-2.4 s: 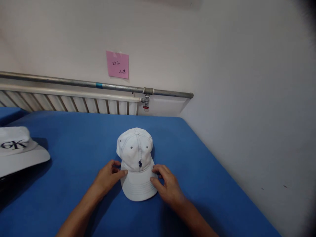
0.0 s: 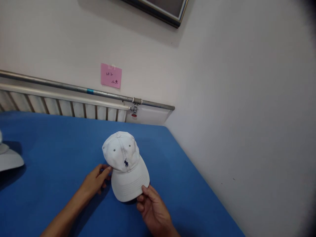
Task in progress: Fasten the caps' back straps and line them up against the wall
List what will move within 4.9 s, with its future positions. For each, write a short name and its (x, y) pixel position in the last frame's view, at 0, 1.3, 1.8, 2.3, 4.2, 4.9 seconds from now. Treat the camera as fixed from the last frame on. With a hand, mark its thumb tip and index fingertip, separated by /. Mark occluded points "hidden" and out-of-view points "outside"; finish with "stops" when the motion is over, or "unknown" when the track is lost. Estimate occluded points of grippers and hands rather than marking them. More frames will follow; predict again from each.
pale cap with polo player logo: (125, 164) (168, 147) (172, 151) (178, 154) (161, 148) (161, 148)
white cap with CK logo: (7, 155) (7, 155) (7, 155) (7, 155) hidden (80, 174)
right hand: (142, 185)/(142, 181) (177, 163)/(173, 162) (184, 168)/(180, 166) (186, 170)/(182, 168) (105, 182)/(108, 179) (94, 188)/(103, 178)

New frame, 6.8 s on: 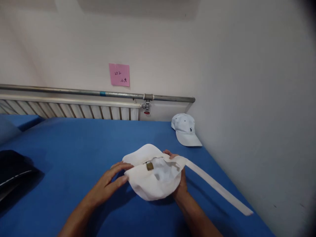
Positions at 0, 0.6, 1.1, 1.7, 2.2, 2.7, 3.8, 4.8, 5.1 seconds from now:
white cap with CK logo: (154, 172) (129, 183) (129, 186) (129, 184) (131, 183) (134, 185) (134, 186) (135, 189) (133, 189)
left hand: (127, 176)/(132, 166) (113, 171)/(118, 165) (115, 184)/(121, 185) (122, 185)/(124, 181) (123, 182)/(121, 183) (125, 184)/(121, 183) (128, 184)/(126, 182) (133, 190)/(129, 188) (134, 192)/(130, 191)
right hand: (176, 158)/(172, 160) (157, 177)/(153, 167) (145, 206)/(142, 202) (139, 180)/(134, 181) (140, 180)/(138, 185) (138, 181)/(137, 186) (136, 184)/(133, 183) (139, 189)/(138, 187) (132, 200)/(129, 190)

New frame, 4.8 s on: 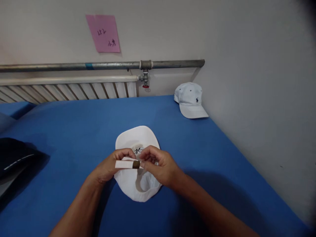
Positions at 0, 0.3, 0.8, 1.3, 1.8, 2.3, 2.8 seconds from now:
left hand: (136, 164)/(132, 162) (137, 166)/(133, 165) (131, 170)/(136, 170) (135, 179)/(134, 178) (136, 177)/(133, 181) (136, 174)/(134, 177) (122, 165)/(119, 170)
right hand: (142, 163)/(141, 161) (136, 173)/(132, 164) (139, 177)/(136, 170) (138, 179)/(140, 176) (137, 179)/(143, 177) (138, 172)/(144, 177) (151, 179)/(143, 167)

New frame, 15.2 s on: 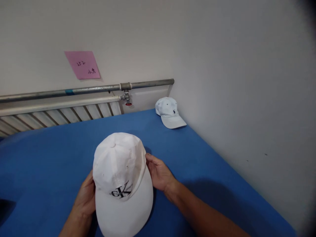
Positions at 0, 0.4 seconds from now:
left hand: (103, 169)/(108, 164) (106, 169)/(115, 162)

